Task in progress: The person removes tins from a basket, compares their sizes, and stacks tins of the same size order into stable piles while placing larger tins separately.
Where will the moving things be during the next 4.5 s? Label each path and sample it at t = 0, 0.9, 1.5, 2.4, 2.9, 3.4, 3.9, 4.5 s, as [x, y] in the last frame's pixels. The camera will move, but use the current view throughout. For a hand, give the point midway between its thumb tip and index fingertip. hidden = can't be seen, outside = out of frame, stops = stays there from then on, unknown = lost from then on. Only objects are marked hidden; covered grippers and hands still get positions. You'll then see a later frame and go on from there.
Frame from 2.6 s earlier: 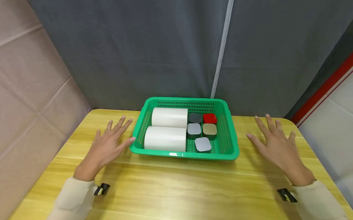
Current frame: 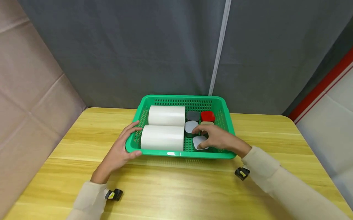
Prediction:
silver square tin: [200, 143] [199, 143] [200, 141] [221, 121] [239, 115] [245, 114] [241, 116] [239, 118]
right hand: [195, 142] [198, 146] [199, 142] [220, 120] [238, 113] [246, 112] [240, 114] [239, 117]

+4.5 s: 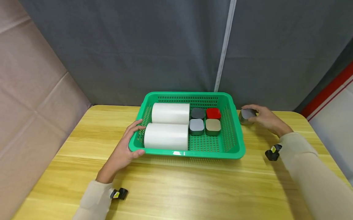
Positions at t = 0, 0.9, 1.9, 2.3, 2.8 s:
right hand: [247, 114] [248, 115] [243, 101] [227, 106] [212, 114]

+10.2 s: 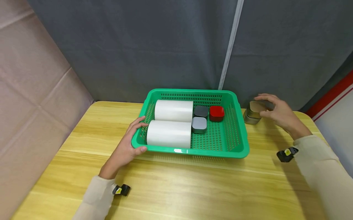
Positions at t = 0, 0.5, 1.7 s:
right hand: [258, 105] [250, 98] [214, 106]

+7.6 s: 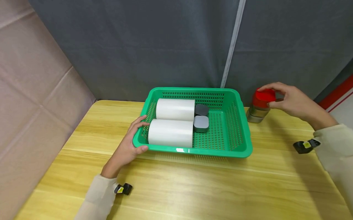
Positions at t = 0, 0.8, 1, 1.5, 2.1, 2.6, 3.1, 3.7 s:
right hand: [265, 97] [267, 100] [266, 99] [266, 99] [265, 95] [256, 96] [239, 104] [216, 114]

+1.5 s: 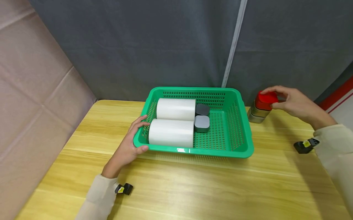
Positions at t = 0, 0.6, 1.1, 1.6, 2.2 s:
right hand: [267, 99] [267, 95] [258, 95] [240, 104] [217, 114]

